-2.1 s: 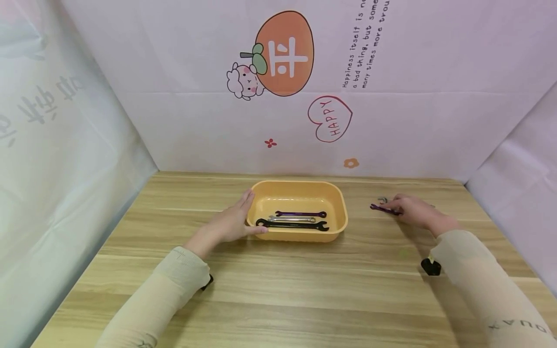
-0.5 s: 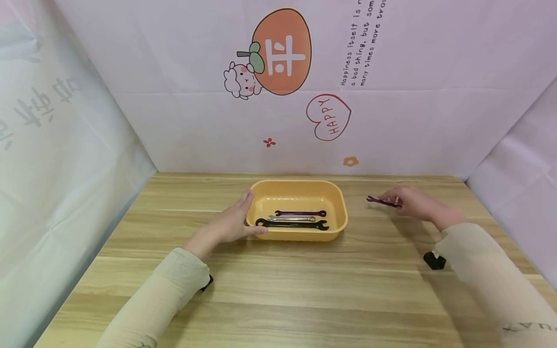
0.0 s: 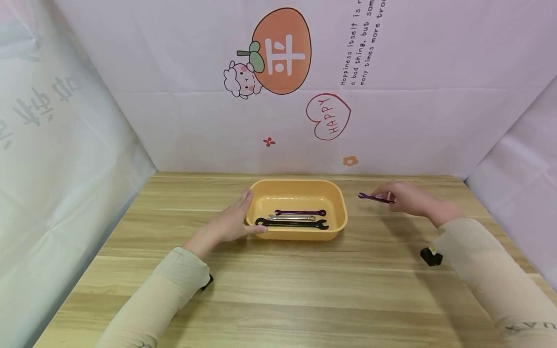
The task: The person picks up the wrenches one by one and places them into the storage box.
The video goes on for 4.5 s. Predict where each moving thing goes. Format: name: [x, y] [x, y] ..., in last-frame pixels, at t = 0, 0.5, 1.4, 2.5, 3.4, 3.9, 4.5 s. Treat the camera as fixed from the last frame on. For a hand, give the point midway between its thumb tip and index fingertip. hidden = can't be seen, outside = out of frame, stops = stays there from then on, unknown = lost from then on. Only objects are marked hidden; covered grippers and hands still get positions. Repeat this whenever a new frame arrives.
small purple combination wrench: [382, 200] [370, 195] [341, 194] [314, 196] [306, 199] [301, 203] [296, 205]
right hand: [386, 201] [374, 196] [346, 195] [317, 198] [308, 201] [301, 204] [298, 206]

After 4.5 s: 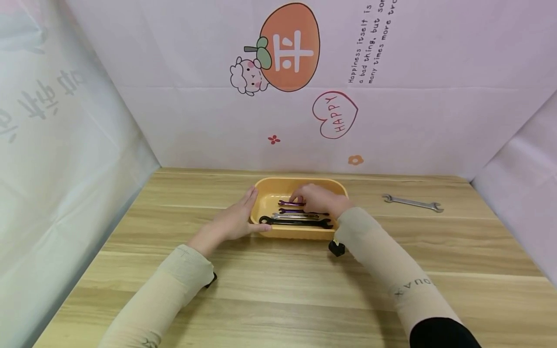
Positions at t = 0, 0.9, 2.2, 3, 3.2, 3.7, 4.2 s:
right hand: [303, 205] [300, 206] [297, 203] [304, 200] [310, 199] [327, 194] [351, 188]

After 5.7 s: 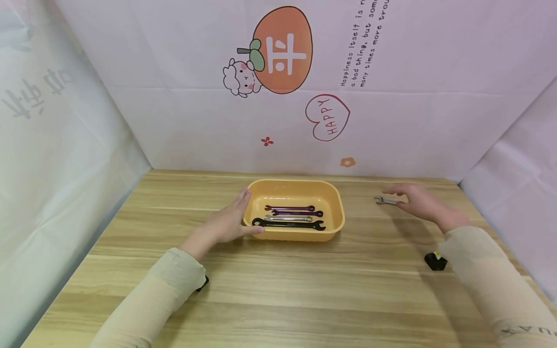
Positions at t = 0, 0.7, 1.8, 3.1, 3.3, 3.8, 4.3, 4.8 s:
right hand: [395, 198] [405, 204] stops

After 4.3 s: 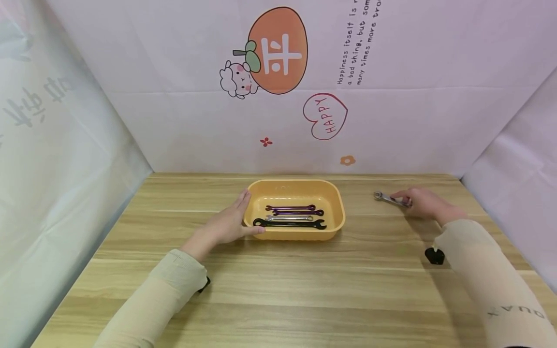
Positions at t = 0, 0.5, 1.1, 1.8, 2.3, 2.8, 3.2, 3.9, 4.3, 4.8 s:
silver open-end wrench: [400, 202] [396, 199] [388, 194] [368, 190] [355, 189] [336, 187] [320, 189] [302, 195] [301, 199] [299, 199]
right hand: [406, 203] [402, 201] [393, 195] [372, 192] [360, 190] [342, 189] [327, 191] [308, 198] [307, 200] [305, 202]

